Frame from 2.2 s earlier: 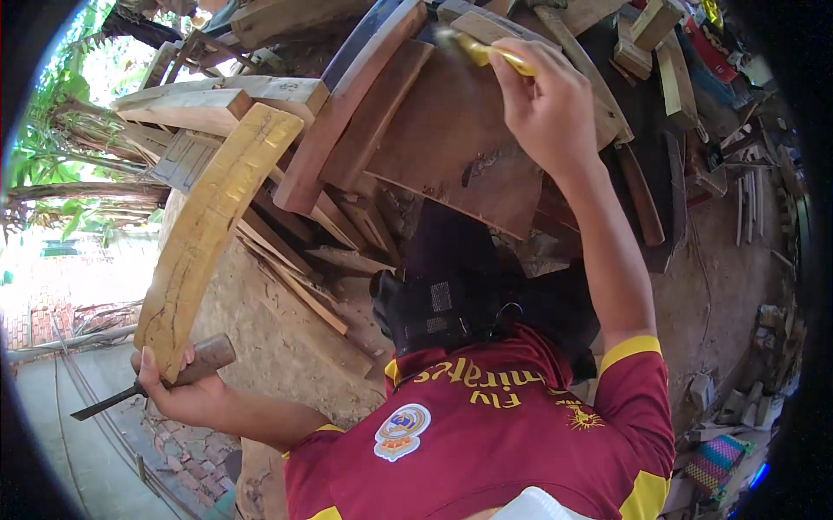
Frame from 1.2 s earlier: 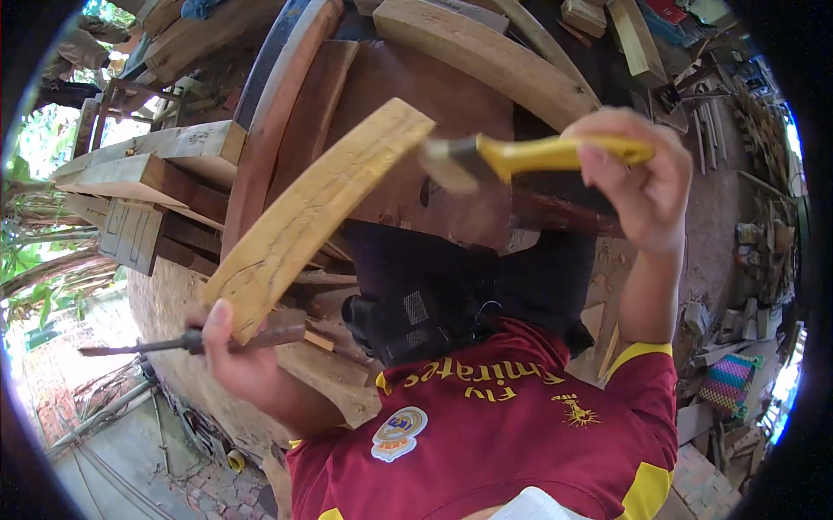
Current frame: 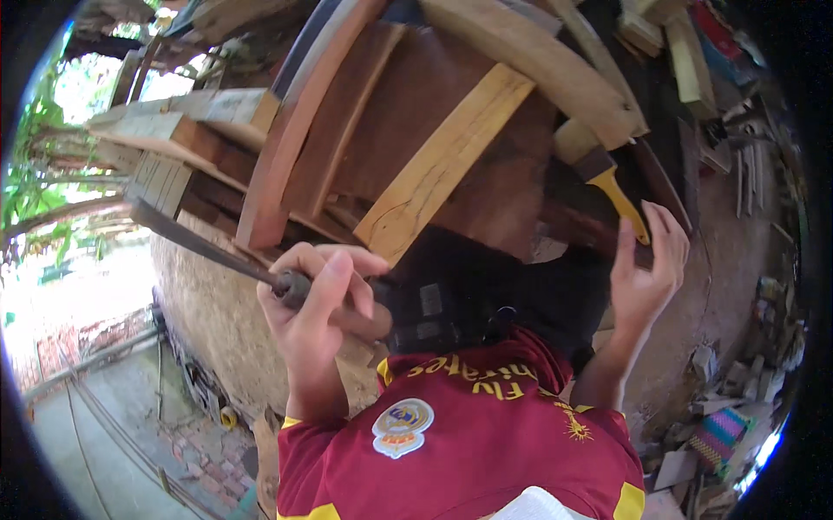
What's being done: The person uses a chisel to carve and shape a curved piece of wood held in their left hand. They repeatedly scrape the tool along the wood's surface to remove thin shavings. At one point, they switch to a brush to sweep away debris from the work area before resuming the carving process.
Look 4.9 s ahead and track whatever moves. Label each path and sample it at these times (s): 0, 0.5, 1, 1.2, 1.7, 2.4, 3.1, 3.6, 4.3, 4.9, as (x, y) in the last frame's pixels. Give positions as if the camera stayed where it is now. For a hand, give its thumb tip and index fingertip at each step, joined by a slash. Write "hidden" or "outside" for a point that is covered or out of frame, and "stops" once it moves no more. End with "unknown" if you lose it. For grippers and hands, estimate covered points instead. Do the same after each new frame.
curved yellow wood piece with pencil markings: (442, 159) (460, 148) (490, 175) (490, 175) (511, 168) (515, 168) (502, 142) (506, 141) (512, 167) (483, 166)
chisel with wooden handle: (269, 278) (570, 232) (556, 244) (548, 257) (565, 285) (594, 300) (566, 239) (571, 227) (685, 298) (651, 286)
left hand: (339, 252)/(345, 287) (514, 261)/(494, 215) (476, 239)/(460, 192) (478, 209)/(458, 121) (506, 215)/(471, 120) (479, 184)/(474, 104) (465, 163)/(442, 69) (461, 157)/(436, 74) (500, 190)/(533, 154) (474, 178)/(482, 156)
right hand: (630, 221)/(645, 203) (561, 319)/(576, 273) (564, 309)/(571, 270) (570, 310)/(568, 271) (585, 352)/(586, 302) (613, 360)/(615, 303) (596, 309)/(596, 249) (605, 287)/(595, 230) (647, 353)/(667, 302) (650, 339)/(671, 297)

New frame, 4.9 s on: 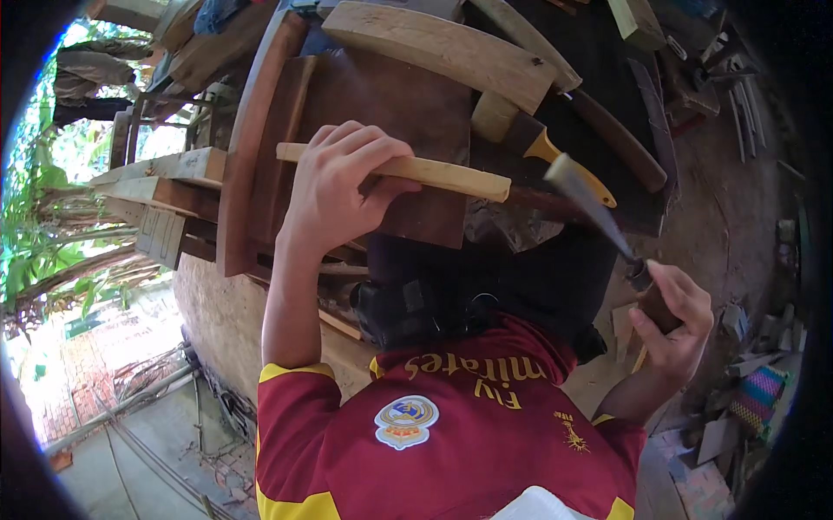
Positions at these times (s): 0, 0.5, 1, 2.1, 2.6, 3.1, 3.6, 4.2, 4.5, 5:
curved yellow wood piece with pencil markings: (401, 168) (400, 169) (403, 171) (398, 168) (392, 167) (383, 166) (380, 165) (375, 166) (369, 168) (359, 169)
chisel with wooden handle: (627, 253) (621, 230) (619, 233) (558, 202) (535, 195) (518, 185) (511, 187) (552, 198) (461, 165) (421, 154)
left hand: (407, 180)/(404, 158) (417, 185)/(407, 161) (424, 186)/(408, 165) (423, 188)/(412, 144) (426, 188)/(408, 127) (425, 189)/(407, 129) (419, 189)/(405, 128) (315, 166)/(308, 144) (316, 163)/(309, 145) (314, 166)/(295, 107)
right hand: (638, 314)/(652, 262) (676, 294)/(653, 234) (681, 290)/(649, 229) (651, 258)/(595, 194) (635, 247)/(570, 189) (621, 242)/(548, 178) (609, 237)/(529, 177) (633, 253)/(571, 186) (565, 210)/(480, 154) (529, 195)/(441, 142)

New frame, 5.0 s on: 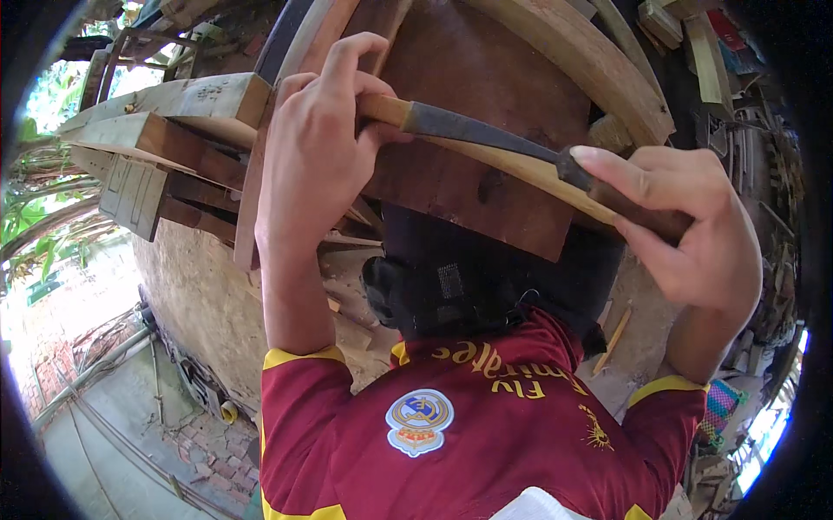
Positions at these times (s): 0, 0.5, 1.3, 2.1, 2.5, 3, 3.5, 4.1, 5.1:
curved yellow wood piece with pencil markings: (475, 149) (477, 141) (478, 137) (496, 139) (532, 146) (516, 147) stops
chisel with wooden handle: (553, 157) (560, 152) (585, 155) (729, 202) (724, 227) (705, 228) (688, 233) (694, 234) (657, 207)
left hand: (388, 124)/(394, 43) (389, 120)/(399, 42) (398, 119)/(405, 57) (378, 129)/(389, 69) (502, 163)/(512, 99) (532, 167)/(526, 136) (535, 171)/(531, 141) (538, 174)/(532, 143) (536, 169)/(551, 120)
right hand: (643, 232)/(598, 161) (644, 228)/(599, 157) (659, 218)/(611, 145) (726, 291)/(745, 229) (748, 331)/(759, 307) (778, 301)/(770, 300) (768, 284)/(765, 294) (777, 280)/(777, 287) (758, 253)/(761, 262)

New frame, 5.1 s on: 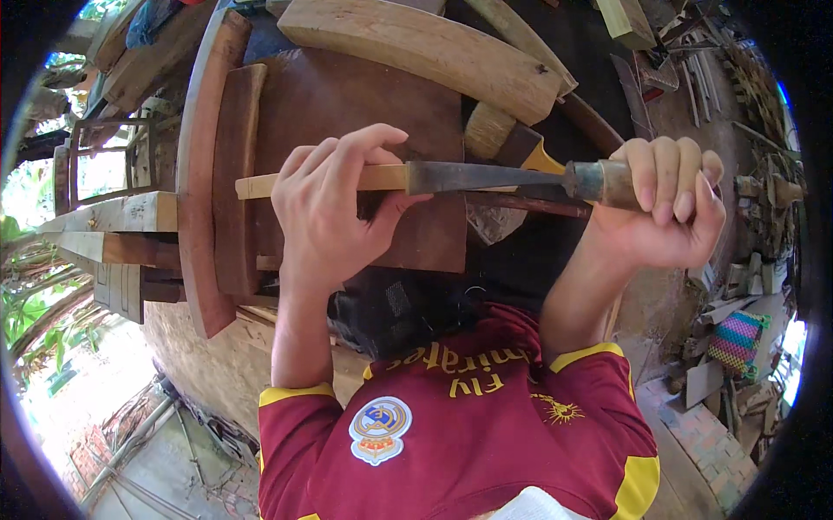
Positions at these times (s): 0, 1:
chisel with wooden handle: (560, 179) (587, 196)
right hand: (712, 187)/(717, 197) (720, 209)/(719, 215)

